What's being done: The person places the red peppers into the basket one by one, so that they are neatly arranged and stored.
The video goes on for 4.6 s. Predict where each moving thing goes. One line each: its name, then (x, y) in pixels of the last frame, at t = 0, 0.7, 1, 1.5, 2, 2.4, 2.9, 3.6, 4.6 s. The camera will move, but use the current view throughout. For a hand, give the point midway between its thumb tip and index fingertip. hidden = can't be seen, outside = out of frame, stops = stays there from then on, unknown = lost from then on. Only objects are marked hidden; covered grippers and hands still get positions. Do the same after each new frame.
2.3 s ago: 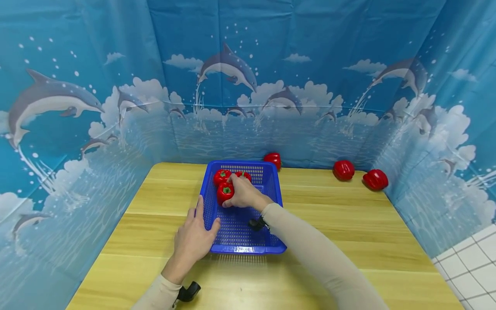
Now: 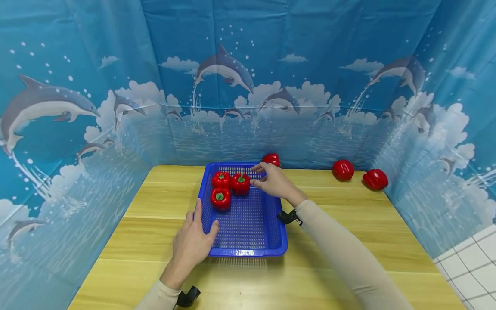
red bell pepper: (271, 160) (271, 160) (271, 160) (270, 161) (273, 161) (277, 163) (282, 164) (288, 174) (291, 180)
right hand: (259, 176) (285, 162) (285, 162) (280, 162) (282, 164) (285, 167) (292, 164) (297, 172) (301, 177)

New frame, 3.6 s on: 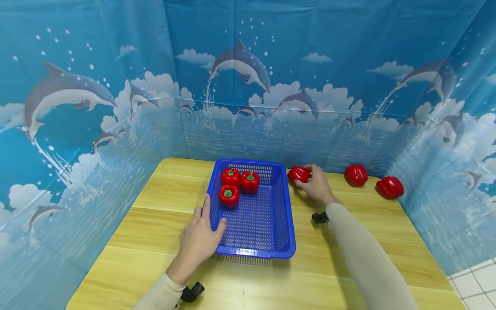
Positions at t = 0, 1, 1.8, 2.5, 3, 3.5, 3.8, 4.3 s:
red bell pepper: (299, 176) (302, 182) (303, 182) (296, 181) (291, 182) (283, 186) (279, 190) (270, 190)
right hand: (308, 174) (312, 180) (312, 179) (306, 177) (299, 178) (290, 183) (285, 186) (276, 186)

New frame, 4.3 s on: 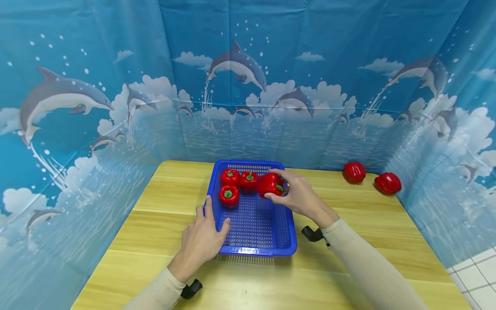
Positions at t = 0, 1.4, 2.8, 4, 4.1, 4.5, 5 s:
red bell pepper: (270, 186) (252, 186) (248, 196) stops
right hand: (275, 183) (256, 185) (254, 194) (267, 185) (272, 184) (297, 186) (323, 183)

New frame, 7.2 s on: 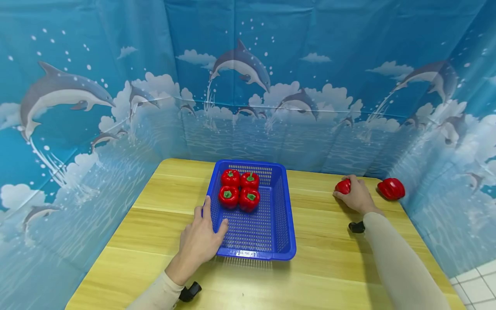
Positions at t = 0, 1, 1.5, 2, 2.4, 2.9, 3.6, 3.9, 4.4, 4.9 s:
red bell pepper: (345, 187) (334, 198) (331, 200) (325, 200) (317, 201) (308, 203) (280, 203) (276, 203) (260, 202) (247, 206)
right hand: (347, 186) (338, 191) (334, 192) (328, 192) (320, 194) (311, 197) (285, 201) (280, 202) (266, 202) (253, 207)

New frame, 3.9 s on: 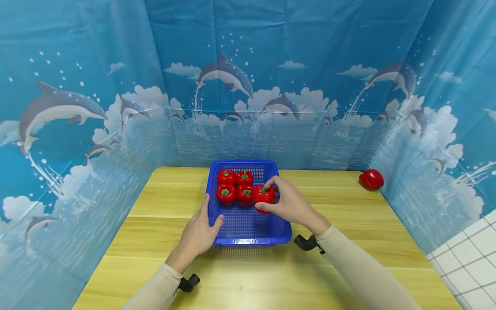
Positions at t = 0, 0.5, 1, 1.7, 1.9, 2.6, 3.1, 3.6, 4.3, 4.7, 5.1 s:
red bell pepper: (264, 198) (250, 198) (238, 203) (229, 212) stops
right hand: (268, 198) (256, 198) (244, 204) (235, 214) (235, 214) (239, 212) (243, 209) (246, 206) (259, 194) (274, 185) (293, 177)

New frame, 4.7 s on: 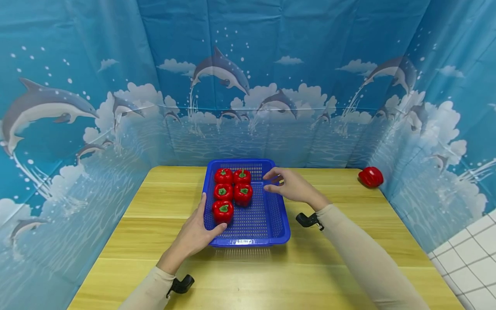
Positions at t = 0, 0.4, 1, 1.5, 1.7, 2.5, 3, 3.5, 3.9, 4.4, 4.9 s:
red bell pepper: (370, 177) (370, 177) (370, 177) (370, 177) (370, 177) (362, 176) (355, 176) (346, 177) (335, 181) (332, 189) (331, 195)
right hand: (272, 184) (291, 176) (329, 172) (359, 167) (364, 169) (367, 174) (365, 176) (356, 178) (346, 183) (337, 187) (336, 192)

